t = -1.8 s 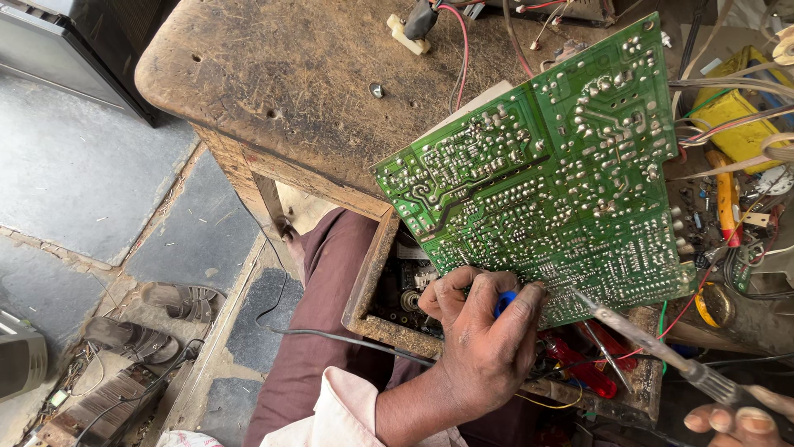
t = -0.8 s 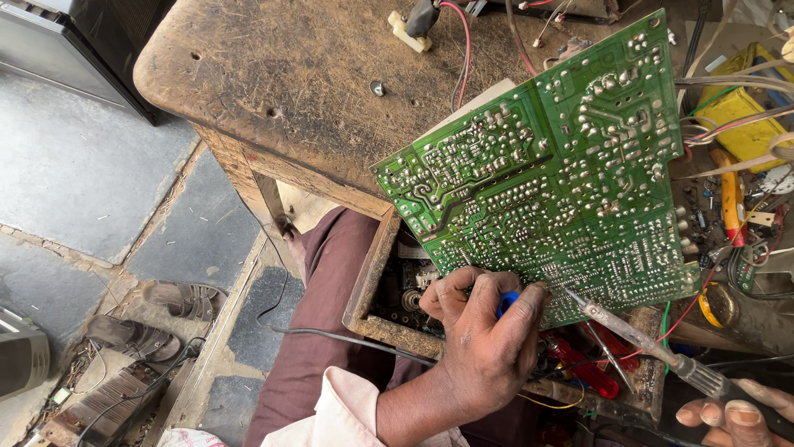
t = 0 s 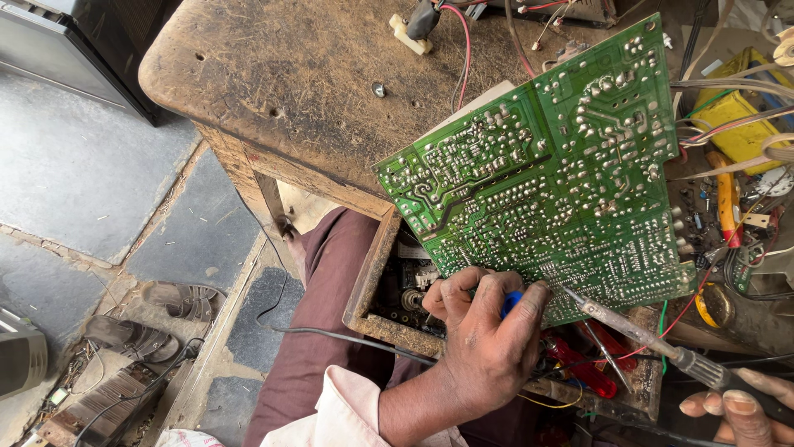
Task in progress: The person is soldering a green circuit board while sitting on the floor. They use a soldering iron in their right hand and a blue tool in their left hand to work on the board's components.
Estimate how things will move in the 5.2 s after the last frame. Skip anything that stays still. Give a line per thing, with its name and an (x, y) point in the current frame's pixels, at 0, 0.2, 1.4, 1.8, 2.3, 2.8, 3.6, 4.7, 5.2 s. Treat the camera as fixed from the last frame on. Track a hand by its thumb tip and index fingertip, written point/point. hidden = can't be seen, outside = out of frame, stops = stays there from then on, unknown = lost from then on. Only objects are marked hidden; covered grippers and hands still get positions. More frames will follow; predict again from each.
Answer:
soldering iron: (684, 359) (683, 358) (695, 370) (682, 364) (687, 364) (686, 363) (700, 376) (685, 363) (685, 361)
left hand: (533, 319)/(546, 287) (532, 316)/(545, 286) (538, 311)/(545, 286) (536, 310)/(544, 287) (530, 322)/(548, 286) (534, 314)/(551, 285) (540, 302)/(547, 283) (535, 310)/(549, 285) (536, 313)/(551, 283)
right hand: (731, 396)/(730, 385) (734, 389)/(745, 378) (741, 383)/(692, 387) (739, 374)/(688, 381) (738, 374)/(693, 394) (733, 372)/(678, 401) (735, 376)/(683, 387) (741, 375)/(693, 380) (746, 378)/(697, 401)

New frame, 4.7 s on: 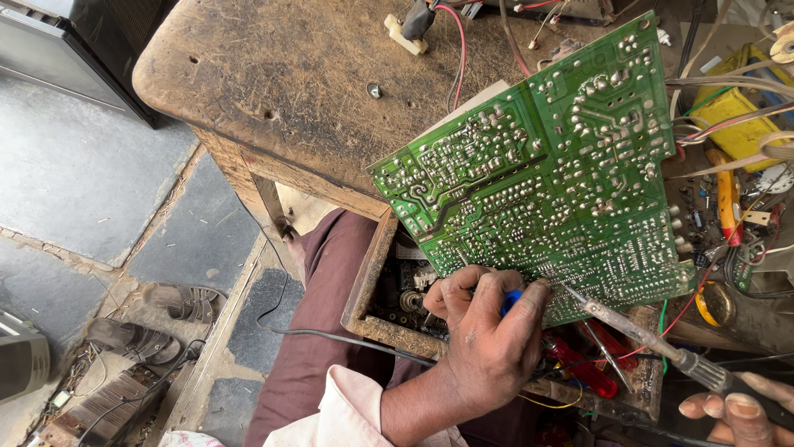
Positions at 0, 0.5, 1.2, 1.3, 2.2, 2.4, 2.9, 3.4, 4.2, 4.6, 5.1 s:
right hand: (743, 373)/(695, 378) (748, 376)/(700, 399) (726, 373)/(687, 388) (721, 372)/(680, 390) (743, 374)/(700, 391) (752, 380)/(709, 397) (735, 379)/(698, 389) (737, 375)/(688, 387) (738, 370)/(688, 391) (741, 373)/(696, 379) (742, 394)/(724, 386)

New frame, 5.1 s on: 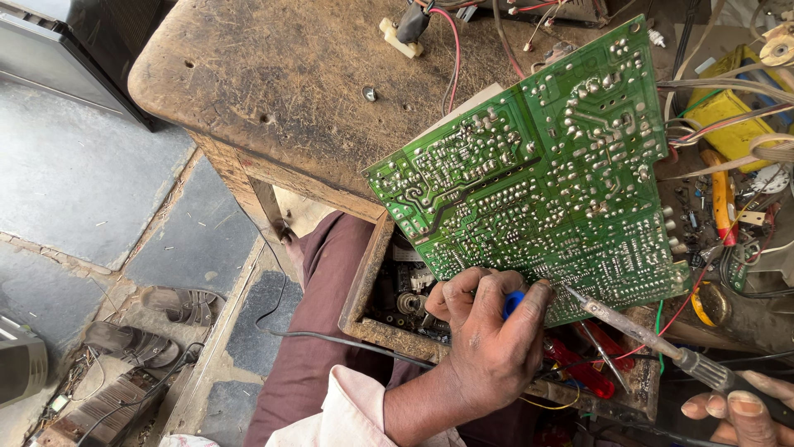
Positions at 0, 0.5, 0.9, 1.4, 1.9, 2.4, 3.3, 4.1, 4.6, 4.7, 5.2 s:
soldering iron: (686, 359) (686, 359) (686, 361) (694, 370) (688, 364) (687, 363) (687, 360) (698, 369) (688, 364) stops
left hand: (536, 315)/(548, 285) (538, 310)/(553, 285) (539, 312)/(556, 288) (544, 303)/(548, 283) (544, 305)/(549, 286) (544, 307)/(550, 285) (538, 310)/(555, 285) (547, 304)/(552, 285) stops
right hand: (742, 394)/(723, 386) (746, 379)/(706, 390) (739, 372)/(685, 393) (739, 381)/(691, 398) (746, 372)/(693, 379) (743, 369)/(693, 380) (738, 367)/(695, 386) (732, 376)/(691, 392) (731, 386)/(701, 398) (732, 389)/(703, 400) (731, 376)/(692, 393)

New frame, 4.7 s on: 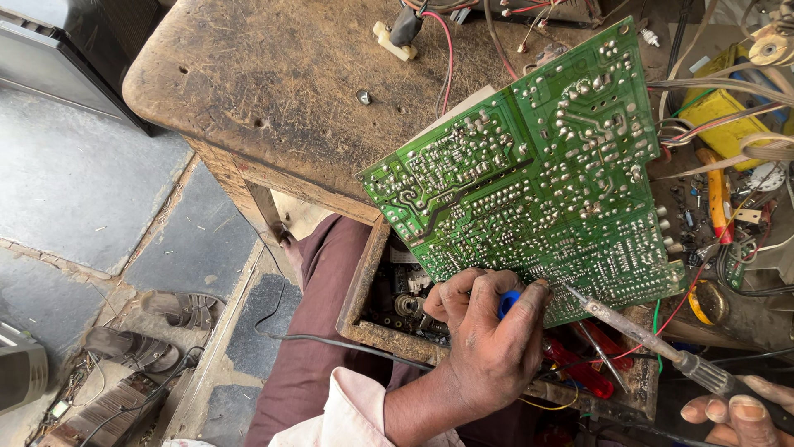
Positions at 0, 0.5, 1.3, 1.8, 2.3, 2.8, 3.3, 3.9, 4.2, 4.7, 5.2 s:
soldering iron: (686, 363) (687, 365) (687, 362) (688, 360) (686, 359) (685, 361) (684, 363) (702, 370) (689, 367) (690, 367) (691, 360)
right hand: (730, 388)/(702, 399) (729, 375)/(691, 393) (736, 368)/(683, 394) (739, 362)/(691, 391) (738, 365)/(679, 388) (739, 368)/(691, 389) (731, 368)/(680, 398) (736, 378)/(688, 393) (737, 378)/(685, 409) (736, 370)/(687, 390) (751, 368)/(696, 385)

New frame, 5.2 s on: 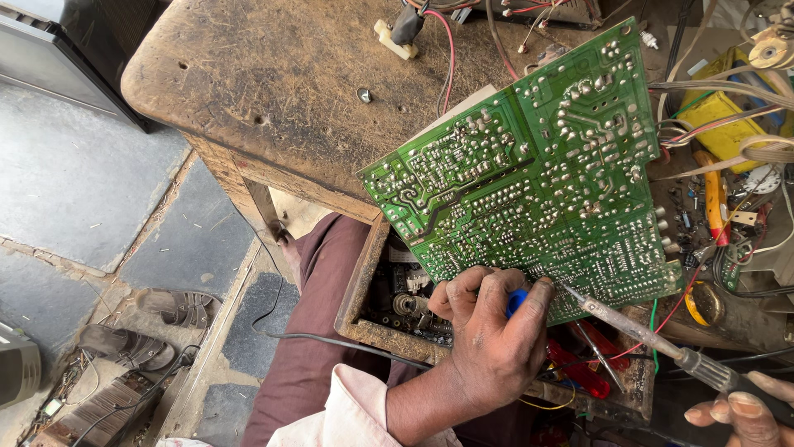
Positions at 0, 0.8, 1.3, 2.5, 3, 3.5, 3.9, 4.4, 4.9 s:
soldering iron: (687, 359) (685, 361) (696, 372) (687, 358) (692, 353) (690, 355) (708, 365) (691, 364) (691, 365)
right hand: (746, 367)/(691, 384) (738, 371)/(688, 386) (728, 379)/(681, 401) (741, 369)/(700, 387) (737, 376)/(701, 382) (742, 369)/(698, 391) (733, 372)/(695, 392) stops

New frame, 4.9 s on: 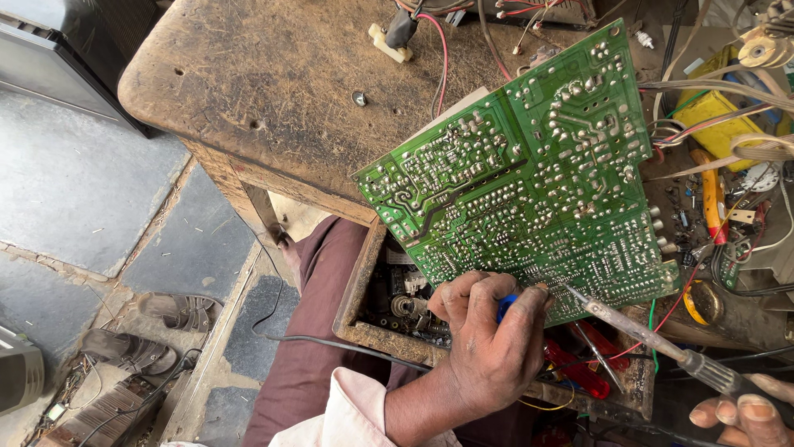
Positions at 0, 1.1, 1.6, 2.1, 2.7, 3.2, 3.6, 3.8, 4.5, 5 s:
blue-handled screwdriver: (507, 304) (495, 309) (498, 307) (516, 300) (523, 296) stops
left hand: (546, 307)/(543, 289) (526, 313)/(529, 294) (527, 317)/(531, 293) (532, 314)/(548, 284) (535, 319)/(555, 281) (540, 310)/(554, 280) (540, 306)/(553, 283) (540, 307)/(552, 282) (535, 315)/(553, 281) (538, 314)/(554, 282)
right hand: (732, 372)/(697, 395) (739, 368)/(699, 390) (743, 363)/(690, 374) (752, 370)/(706, 391) (732, 370)/(700, 391) (746, 378)/(703, 388) (747, 371)/(691, 372) (745, 369)/(690, 377) (748, 371)/(700, 396) (739, 376)/(701, 402)

